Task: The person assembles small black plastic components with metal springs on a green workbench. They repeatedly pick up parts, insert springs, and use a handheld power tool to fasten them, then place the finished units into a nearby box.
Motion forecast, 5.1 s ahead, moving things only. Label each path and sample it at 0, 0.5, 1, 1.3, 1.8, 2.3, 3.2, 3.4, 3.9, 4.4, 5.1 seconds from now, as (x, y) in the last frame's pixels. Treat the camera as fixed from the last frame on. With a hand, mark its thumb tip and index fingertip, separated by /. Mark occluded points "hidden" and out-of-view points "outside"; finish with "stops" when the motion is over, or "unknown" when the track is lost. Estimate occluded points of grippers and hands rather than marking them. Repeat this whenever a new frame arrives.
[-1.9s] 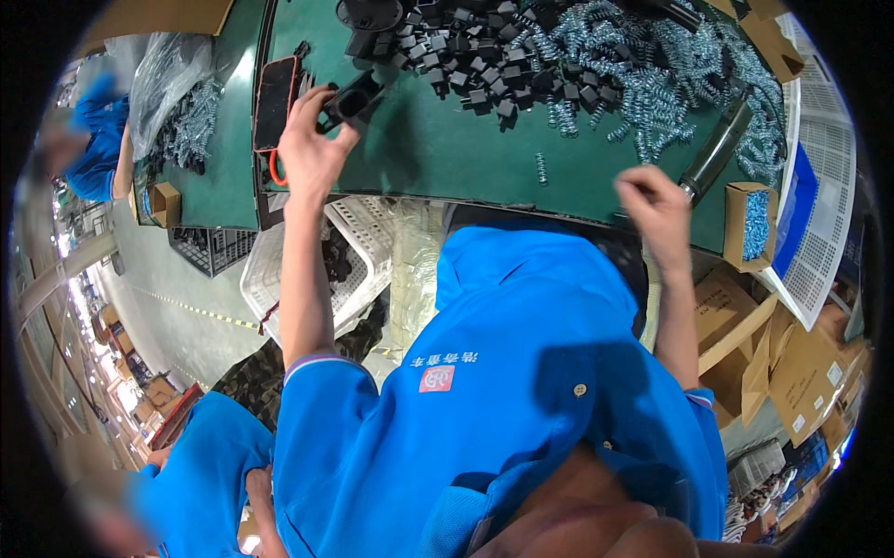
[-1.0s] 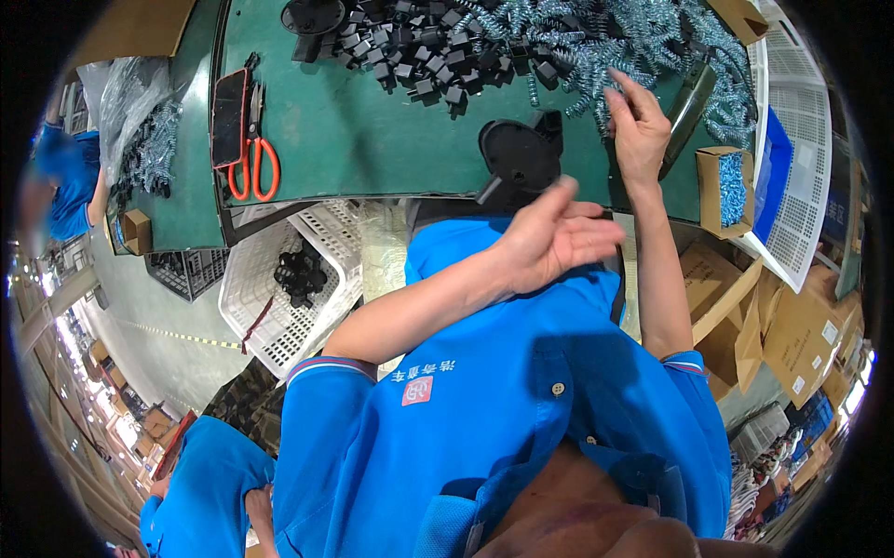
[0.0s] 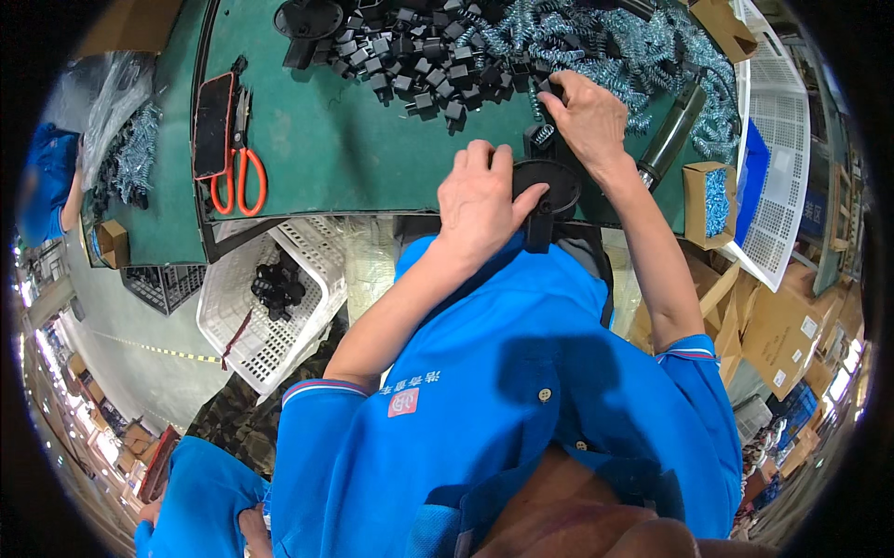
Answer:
round black plastic housing: (545, 188) (546, 197) (546, 197) (546, 197) (551, 186) (547, 187) (536, 210) (543, 196) (553, 192) (519, 188) (534, 191)
green electric screwdriver: (672, 133) (672, 133) (672, 133) (672, 133) (672, 133) (672, 133) (672, 133) (672, 133) (672, 133) (672, 133) (663, 163)
small black plastic cap: hidden (554, 90) (539, 142) (547, 147) (575, 118) (556, 131) (531, 179) (530, 181) (539, 176) (536, 179) (532, 183)
metal coil spring: hidden (503, 127) (468, 128) stops
left hand: (528, 185)/(510, 150) (512, 141)/(509, 105) (530, 159)/(529, 122) (528, 168)/(525, 129) (541, 184)/(523, 144) (531, 159)/(517, 138) (529, 195)/(529, 159) (527, 197)/(530, 154) (530, 193)/(527, 157) (515, 202)/(506, 177) (519, 199)/(530, 153)
right hand: (545, 96)/(555, 85) (554, 104)/(559, 89) (547, 158)/(547, 129) (555, 159)/(563, 136) (569, 127)/(576, 115) (552, 135)/(562, 125) (545, 200)/(548, 185) (543, 191)/(540, 176) (703, 195)/(708, 194) (719, 199)/(724, 199) (636, 193)/(632, 165)

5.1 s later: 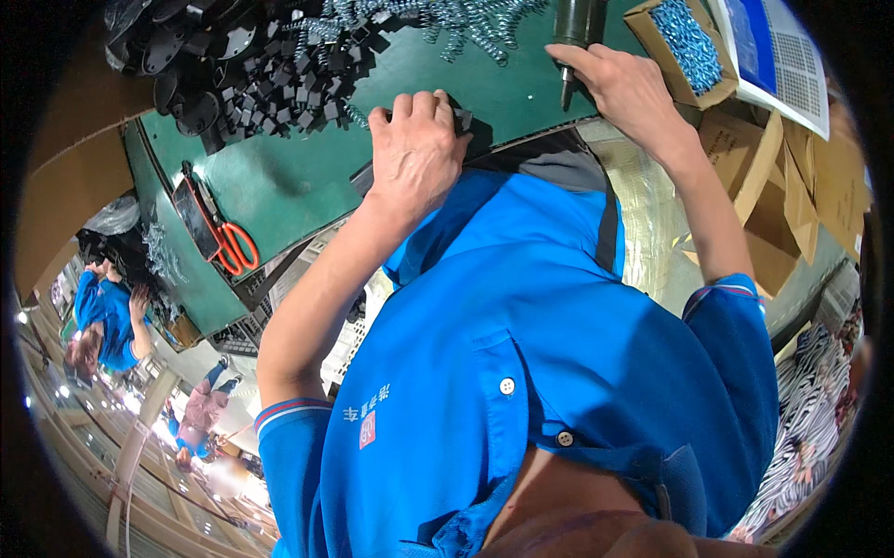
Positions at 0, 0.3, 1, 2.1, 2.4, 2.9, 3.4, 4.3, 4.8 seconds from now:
green electric screwdriver: (578, 25) (614, 36) (611, 46) (611, 23) (614, 12) outside (730, 57) outside outside
small black plastic cap: (462, 120) (459, 121) (453, 124) (467, 122) (479, 111) (486, 105) (476, 112) stops
small blue screw: hidden hidden (619, 129) (618, 120) (628, 119) (597, 93) (597, 93) (466, 65) hidden
left hand: (460, 141)/(442, 93) (457, 139)/(440, 91) (453, 141)/(442, 94) (466, 138)/(451, 91) (476, 134)/(461, 89) (478, 125)/(457, 86) (474, 129)/(452, 91) (479, 134)/(460, 87) (481, 136)/(463, 94)
right hand: (584, 73)/(555, 45) (625, 91)/(602, 71) (613, 130)/(619, 123) (615, 9)/outside outside unknown

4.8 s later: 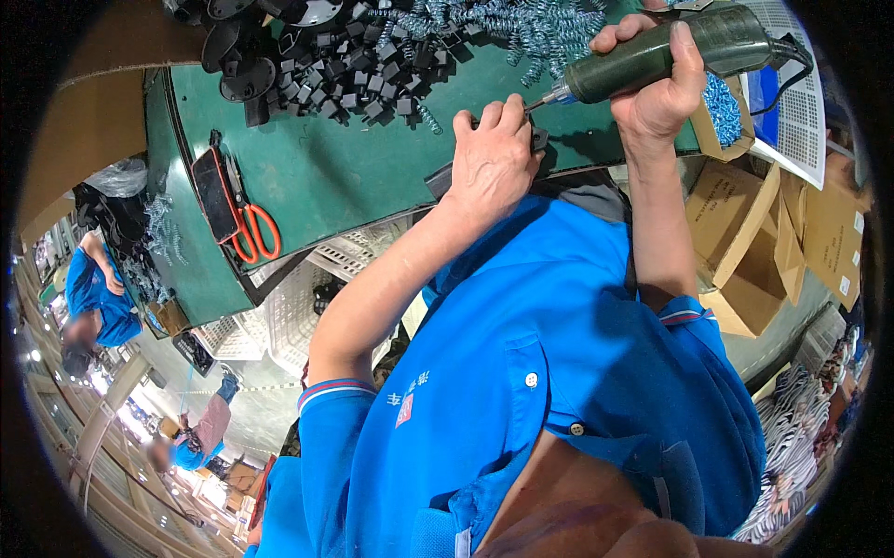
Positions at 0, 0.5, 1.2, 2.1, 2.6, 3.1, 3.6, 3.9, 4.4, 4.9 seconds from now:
green electric screwdriver: (659, 56) (661, 61) (661, 67) (662, 72) (658, 72) (663, 82) (673, 103) (671, 106) (704, 95) (693, 93)
small blue screw: hidden hidden (517, 111) hidden hidden hidden hidden hidden (548, 108) (554, 125)
left hand: (532, 160)/(523, 119) (530, 159)/(521, 108) (530, 157)/(524, 106) (532, 159)/(524, 118) (532, 158)/(523, 111) (534, 160)/(523, 128) (538, 155)/(529, 119) (542, 155)/(530, 119) (543, 151)/(533, 109) (547, 146)/(537, 113)
right hand: (692, 25)/(653, 2) (698, 33)/(659, 11) (711, 43)/(667, 15) (706, 46)/(666, 23) (702, 51)/(660, 25) (700, 71)/(656, 33) (713, 108)/(673, 40) (700, 103)/(666, 36) (748, 96)/(700, 25) (702, 99)/(673, 8)

